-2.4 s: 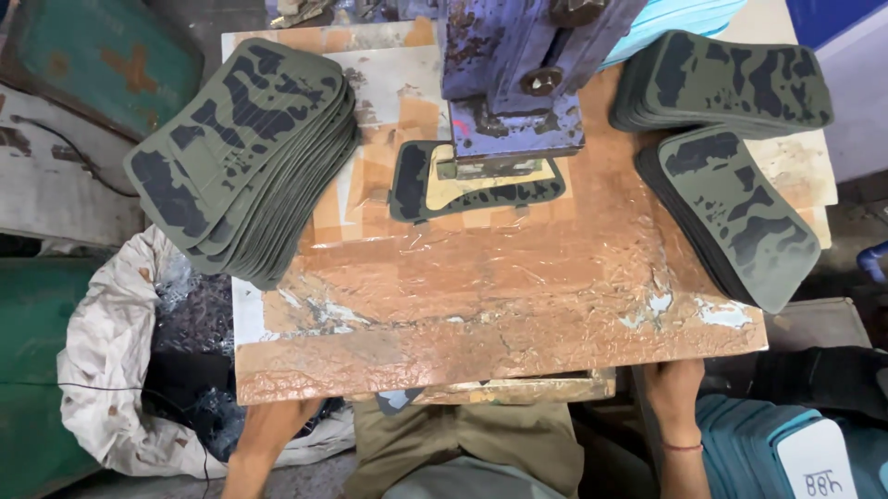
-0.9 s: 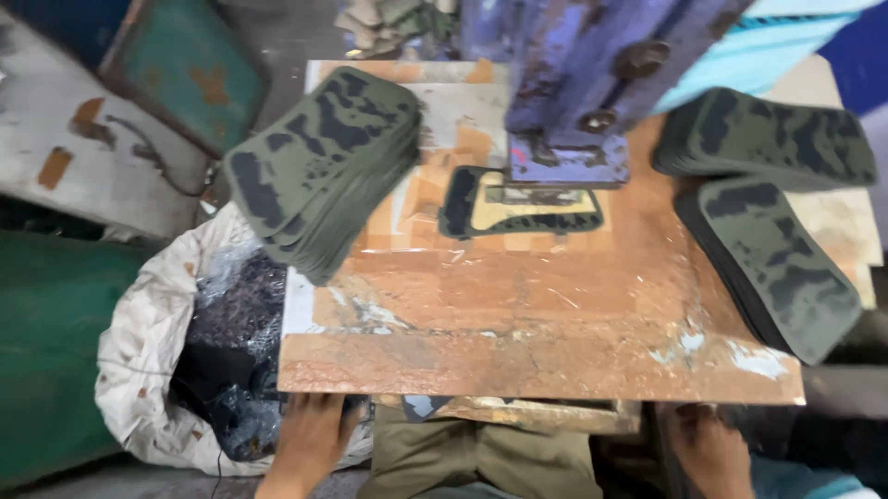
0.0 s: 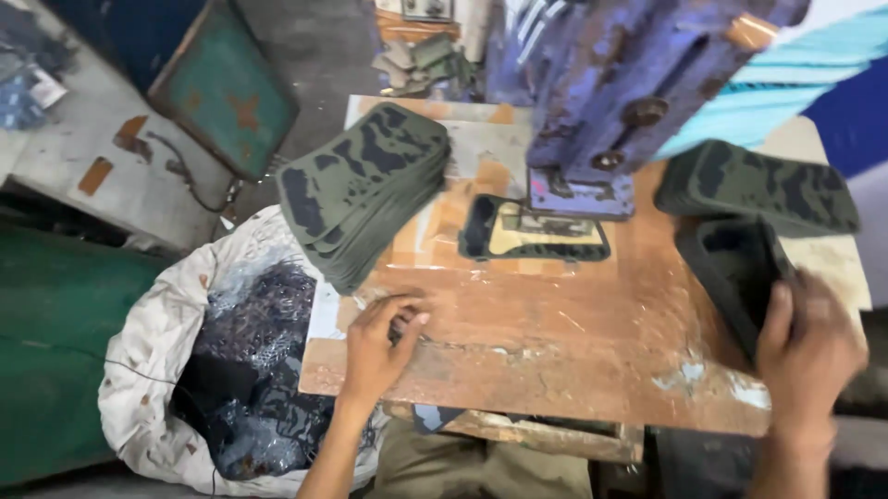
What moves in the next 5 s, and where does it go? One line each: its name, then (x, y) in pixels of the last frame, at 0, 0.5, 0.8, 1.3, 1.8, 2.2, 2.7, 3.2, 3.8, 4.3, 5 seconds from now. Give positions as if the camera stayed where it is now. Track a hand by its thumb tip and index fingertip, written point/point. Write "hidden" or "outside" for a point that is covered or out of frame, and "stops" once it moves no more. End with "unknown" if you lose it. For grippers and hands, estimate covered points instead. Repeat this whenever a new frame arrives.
green camouflage sandal strap piece: (534, 236) (534, 236) (534, 236) (548, 242) (408, 338) (415, 334) (410, 334) (350, 164) (367, 173) stops
green camouflage sandal strap piece: (770, 277) (586, 343) (582, 338) (585, 332) (547, 247) (529, 242) (516, 247) (516, 247) (516, 247) (544, 237) (405, 339)
green camouflage sandal strap piece: hidden (768, 308) (768, 308) (768, 308) (768, 308) (768, 308) (768, 308) (770, 300) (773, 292) (564, 330) (550, 272)
left hand: (423, 320)/(417, 302) (424, 322)/(417, 309) (428, 295)/(417, 269) (497, 235)/(477, 243) (368, 342)/(369, 339) (362, 314)/(373, 327) (358, 321)/(364, 336) (310, 206)/(306, 205) (420, 316)/(412, 295) (469, 247)/(450, 221) (347, 345)/(352, 342)
right hand: (773, 292)/(780, 288) (555, 371)/(565, 348) (546, 370)/(560, 343) (548, 367)/(559, 339) (495, 324)/(509, 267) (485, 320)/(497, 267) (515, 378)/(523, 334) unknown

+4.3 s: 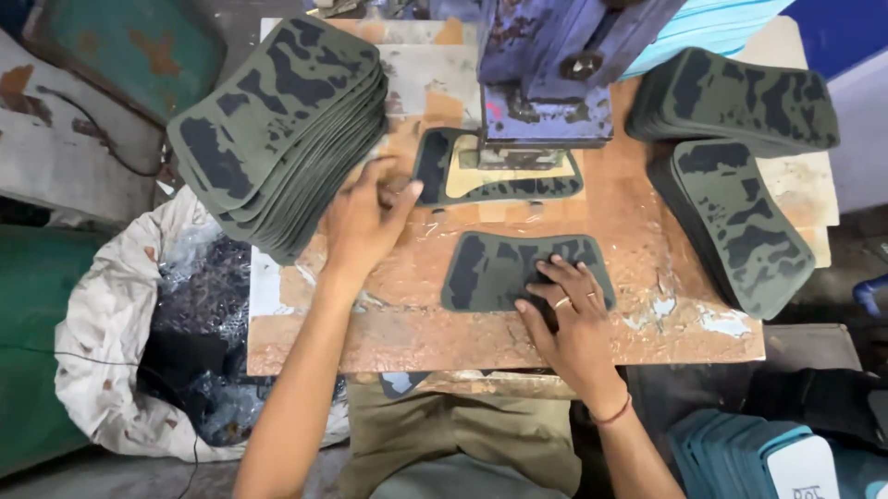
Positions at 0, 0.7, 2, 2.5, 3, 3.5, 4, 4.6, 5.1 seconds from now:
green camouflage sandal strap piece: (497, 172) (353, 301) (354, 293) (268, 113) stops
green camouflage sandal strap piece: (527, 272) (507, 211) (493, 178) (493, 178) (493, 178) (500, 178) (357, 291) (365, 282) (330, 248)
green camouflage sandal strap piece: (742, 225) (742, 225) (742, 225) (760, 204) (543, 271) (540, 275) (503, 187) (489, 177) (489, 177)
left hand: (415, 191)/(391, 163) (291, 314)/(298, 309) (300, 304)/(292, 307) (212, 166)/(144, 120) (387, 272)/(373, 238) (442, 176)/(419, 186) (297, 308)/(303, 310) (323, 299)/(317, 308) (275, 268)/(270, 277)
right hand: (522, 305)/(533, 288) (461, 305)/(473, 238) (555, 317)/(573, 275) (729, 239)/(738, 222) (512, 310)/(524, 292) (506, 319)/(516, 296) (453, 278)/(466, 213) (472, 307)/(477, 249) (544, 314)/(557, 271)

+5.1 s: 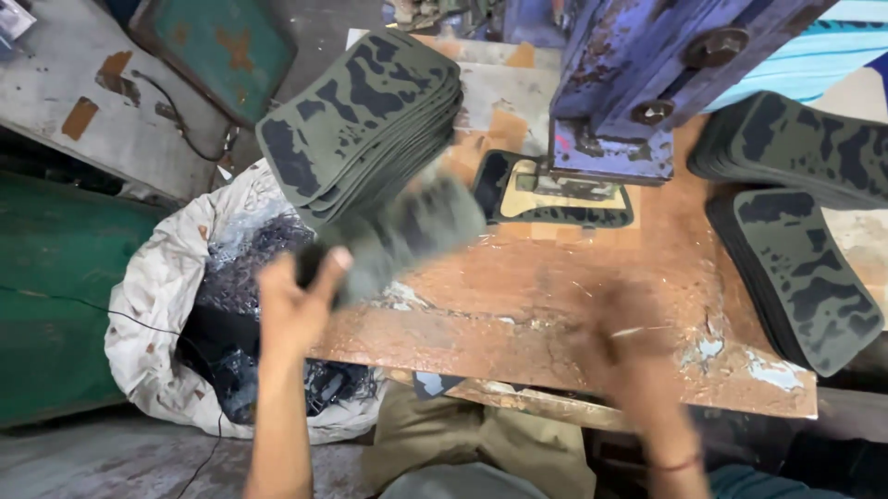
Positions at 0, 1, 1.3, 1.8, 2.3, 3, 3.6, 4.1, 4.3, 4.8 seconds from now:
green camouflage sandal strap piece: (395, 238) (360, 109) (360, 109) (360, 109) (360, 109) (360, 109) hidden hidden hidden hidden
green camouflage sandal strap piece: (551, 197) (551, 197) (560, 191) (428, 273) (419, 283) (412, 292) (348, 115) stops
green camouflage sandal strap piece: (805, 277) (586, 287) (578, 294) (577, 279) (551, 193) (541, 198) (541, 198) (541, 198) (541, 198) (542, 224)
green camouflage sandal strap piece: hidden (806, 276) (806, 276) (806, 276) (806, 276) (806, 276) (798, 245) (573, 295) stops
left hand: (341, 251)/(334, 259) (451, 265)/(441, 234) (490, 192)/(467, 173) (376, 284)/(362, 291) (373, 286)/(372, 295) (369, 301)/(360, 310) (256, 154)/(217, 125) (434, 269)/(425, 241) (457, 224)/(437, 190) (481, 227)/(463, 228)
right hand: (591, 333)/(612, 291) (551, 333)/(563, 308) (546, 334)/(557, 312) (514, 367)/(538, 302) (492, 275)/(512, 217) (532, 341)/(543, 298) (789, 275)/(809, 258) (557, 331)/(572, 305) (557, 328)/(570, 306) (515, 363)/(540, 314)

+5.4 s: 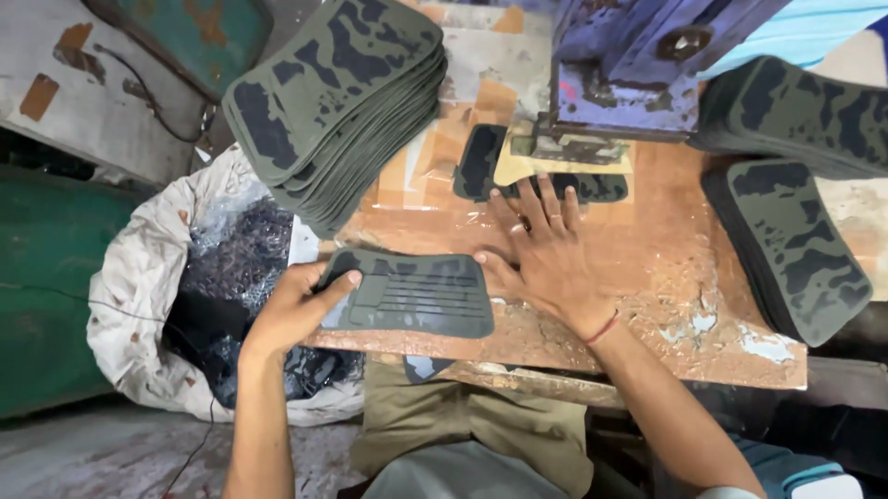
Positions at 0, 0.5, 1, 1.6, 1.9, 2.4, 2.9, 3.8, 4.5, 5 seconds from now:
green camouflage sandal strap piece: (405, 292) (390, 291) (396, 287) (316, 79) (316, 79) (316, 79) (316, 79) (316, 79) hidden hidden
green camouflage sandal strap piece: (541, 172) (527, 166) (527, 166) (527, 166) (527, 166) (541, 159) (379, 289) (385, 280) (342, 179) (305, 92)
green camouflage sandal strap piece: (798, 249) (798, 249) (798, 249) (627, 254) (564, 270) (565, 271) (559, 203) (531, 180) stops
green camouflage sandal strap piece: hidden hidden hidden (777, 241) (777, 241) (777, 241) (777, 241) (777, 241) (783, 228) (575, 281)
left hand: (353, 279)/(353, 286) (328, 261)/(347, 279) (351, 284)/(345, 288) (237, 165)/(192, 143) (424, 251)/(412, 217) (483, 160)/(462, 156) (327, 294)/(329, 285) (315, 249)/(321, 287) unknown
right hand: (480, 256)/(496, 193) (511, 317)/(519, 267) (672, 269)/(723, 230) (662, 301)/(671, 277) (539, 300)/(551, 281) (539, 303)/(550, 283) (495, 293)/(514, 227) (503, 321)/(511, 272) (751, 262)/(792, 240) (555, 328)/(568, 301)

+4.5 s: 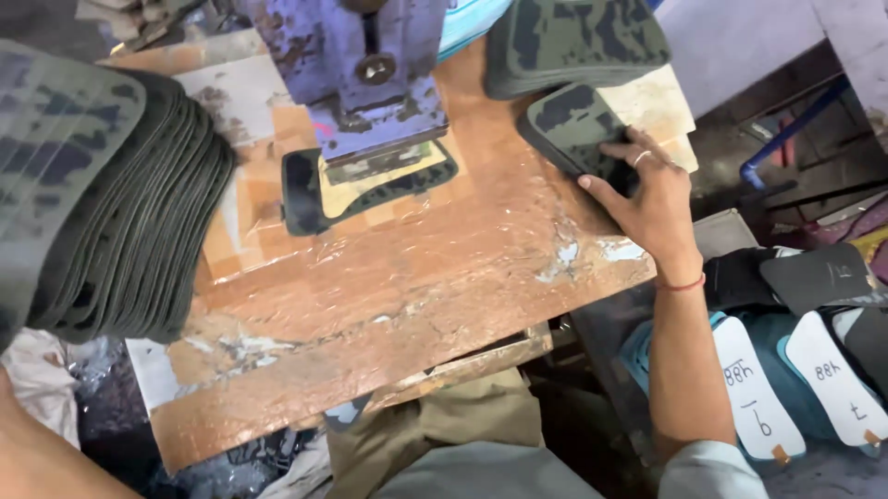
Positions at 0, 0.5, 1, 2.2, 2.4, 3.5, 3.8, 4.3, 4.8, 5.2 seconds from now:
green camouflage sandal strap piece: (149, 267) (45, 193) (45, 193) (45, 193) (45, 193) hidden hidden hidden hidden hidden
green camouflage sandal strap piece: (369, 186) (369, 186) (369, 186) (281, 352) (277, 336) (49, 189) stops
green camouflage sandal strap piece: (594, 141) (437, 268) (433, 261) (355, 191) (355, 181) (355, 181) (355, 181) (370, 170) (260, 356) (283, 331)
green camouflage sandal strap piece: hidden (599, 162) (599, 162) (599, 162) (599, 162) (458, 251) (431, 271) (432, 271) (358, 210) (336, 196)
right hand: (584, 181)/(608, 148) (441, 318)/(442, 287) (430, 311)/(430, 289) (356, 300)/(339, 243) (392, 323)/(375, 269) (492, 286)/(487, 263) (430, 319)/(430, 291) (427, 318)/(426, 293) (363, 309)/(351, 239) (346, 292)/(333, 229)

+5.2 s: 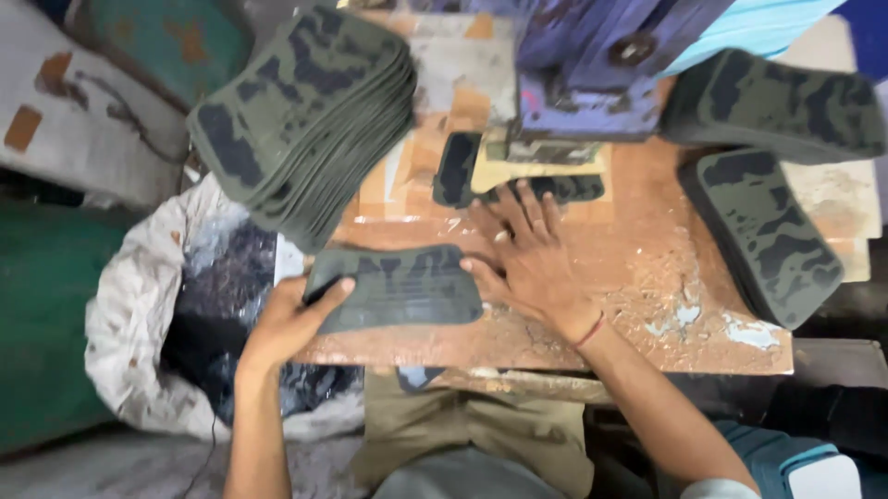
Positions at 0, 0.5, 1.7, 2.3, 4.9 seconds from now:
green camouflage sandal strap piece: (394, 286) (394, 300) (296, 104) stops
green camouflage sandal strap piece: (519, 177) (526, 178) (526, 178) (539, 176) (211, 419)
green camouflage sandal strap piece: (767, 236) (767, 236) (578, 266) (581, 272) (564, 270)
left hand: (348, 293)/(347, 294) (349, 300)/(342, 307) (379, 266)/(360, 236) (471, 185)/(453, 191) (180, 479)/(169, 482)
right hand: (469, 269)/(480, 210) (511, 339)/(519, 292) (570, 310)/(581, 285) (569, 307)/(578, 290) (566, 305)/(582, 281)

